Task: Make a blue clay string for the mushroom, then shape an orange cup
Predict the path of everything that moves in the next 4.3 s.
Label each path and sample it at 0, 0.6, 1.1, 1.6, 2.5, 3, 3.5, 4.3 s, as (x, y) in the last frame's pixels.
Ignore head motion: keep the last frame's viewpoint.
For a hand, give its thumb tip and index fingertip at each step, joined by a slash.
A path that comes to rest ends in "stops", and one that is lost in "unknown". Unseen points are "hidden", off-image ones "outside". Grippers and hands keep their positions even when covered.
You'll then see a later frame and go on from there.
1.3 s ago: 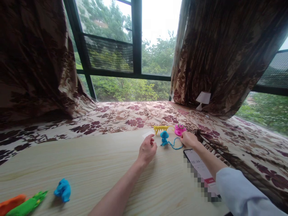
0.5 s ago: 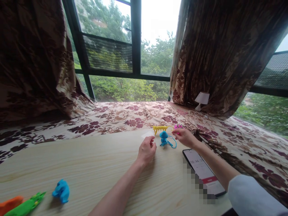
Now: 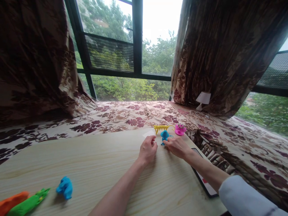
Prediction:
blue clay string with a thick end: (166, 143) (173, 144) stops
orange clay lump: (14, 201) (14, 201) (14, 201) (14, 201) (14, 201) (16, 202) (61, 203) outside
left hand: (155, 142)/(157, 137) (155, 143)/(158, 138) (156, 143)/(158, 139) (156, 140)/(155, 136) outside outside/(15, 196) outside/(22, 213) outside
right hand: (169, 145)/(167, 145) (175, 140)/(172, 139) (178, 139)/(173, 139) (173, 162)/(167, 160) (156, 210)/(150, 205) unknown

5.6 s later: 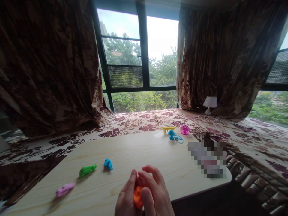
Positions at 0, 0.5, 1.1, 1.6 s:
orange clay lump: (139, 196) (146, 186) (139, 196) (129, 197)
right hand: (146, 188)/(141, 174) (149, 176)/(146, 181) (151, 182)/(144, 173) (168, 149)/(169, 149)

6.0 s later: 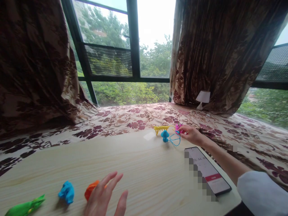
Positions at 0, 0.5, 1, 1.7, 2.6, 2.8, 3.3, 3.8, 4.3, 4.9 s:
blue clay string with a thick end: (176, 140) (189, 139) (183, 136) (177, 140) (175, 144) (174, 145) (174, 144) stops
right hand: (179, 134)/(177, 133) (194, 120)/(192, 119) (193, 113)/(190, 112) (177, 132)/(174, 131) (177, 141)/(176, 140) (177, 141)/(175, 138) (177, 140)/(173, 138) (177, 137)/(180, 140) (175, 141)/(176, 141) (173, 134)/(173, 133)

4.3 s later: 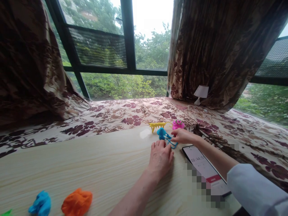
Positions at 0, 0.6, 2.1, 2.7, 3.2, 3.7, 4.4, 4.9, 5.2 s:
blue clay string with a thick end: (171, 140) (171, 140) (159, 154) (155, 149) (155, 153) (156, 153) (159, 152) (159, 152) (152, 148)
thin blue clay strand: hidden hidden hidden hidden hidden hidden (170, 135) (171, 141) (174, 143)
left hand: (173, 153)/(172, 149) (171, 151)/(171, 149) (153, 159)/(157, 154) (151, 156)/(153, 154) (153, 158)/(154, 153) (153, 158)/(155, 155) (151, 158)/(152, 154) (153, 158)/(152, 154) (145, 151)/(143, 147)
right hand: (172, 139)/(173, 139) (171, 132)/(171, 131) (173, 143)/(170, 142) (166, 150)/(166, 152) (161, 152)/(160, 153) (162, 151)/(161, 152) (176, 126)/(173, 126) (175, 130)/(171, 129) (179, 128)/(174, 133)

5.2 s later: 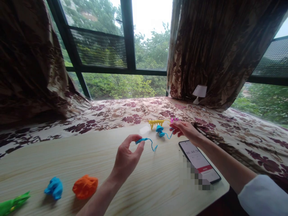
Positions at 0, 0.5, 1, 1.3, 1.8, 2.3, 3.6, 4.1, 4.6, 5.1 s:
blue clay string with a thick end: (150, 142) (139, 142) (140, 145) (141, 145) (141, 147) (144, 150) (154, 162) stops
thin blue clay strand: (170, 136) (173, 145) (172, 145) (173, 143) (173, 142) hidden (176, 147) (175, 143) (148, 168) (71, 176)
left hand: (143, 142)/(141, 139) (132, 141)/(130, 137) (131, 143)/(130, 140) (132, 144)/(131, 141) (133, 145)/(132, 142) (136, 147)/(135, 143) (161, 131)/(159, 131) (160, 131)/(157, 126) (134, 159)/(139, 155) (18, 200)/(38, 190)
right hand: (174, 123)/(170, 127) (166, 129)/(170, 134) (163, 136)/(162, 137) (160, 132)/(160, 133) (166, 132)/(165, 132) (154, 149)/(150, 146) (164, 132)/(163, 133) (172, 132)/(171, 133) (135, 141)/(134, 138) (60, 172)/(54, 171)

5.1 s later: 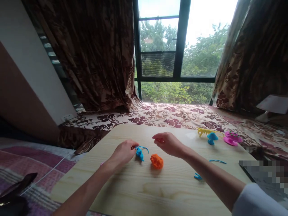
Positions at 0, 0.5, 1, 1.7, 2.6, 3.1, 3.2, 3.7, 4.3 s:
blue clay string with a thick end: (212, 161) (212, 161) (214, 163) (229, 169) (220, 165) stops
thin blue clay strand: (144, 148) (137, 146) stops
left hand: (138, 148)/(142, 147) (177, 154)/(179, 152) (211, 170)/(211, 172) (211, 139)/(209, 136) (211, 139)/(210, 138) stops
right hand: (157, 141)/(153, 140) (232, 156)/(227, 156) (233, 157)/(231, 158) (223, 145)/(229, 151) (219, 141)/(217, 142) (218, 142)/(217, 143) (219, 141)/(217, 143) (217, 141)/(216, 142) (216, 139)/(216, 142)

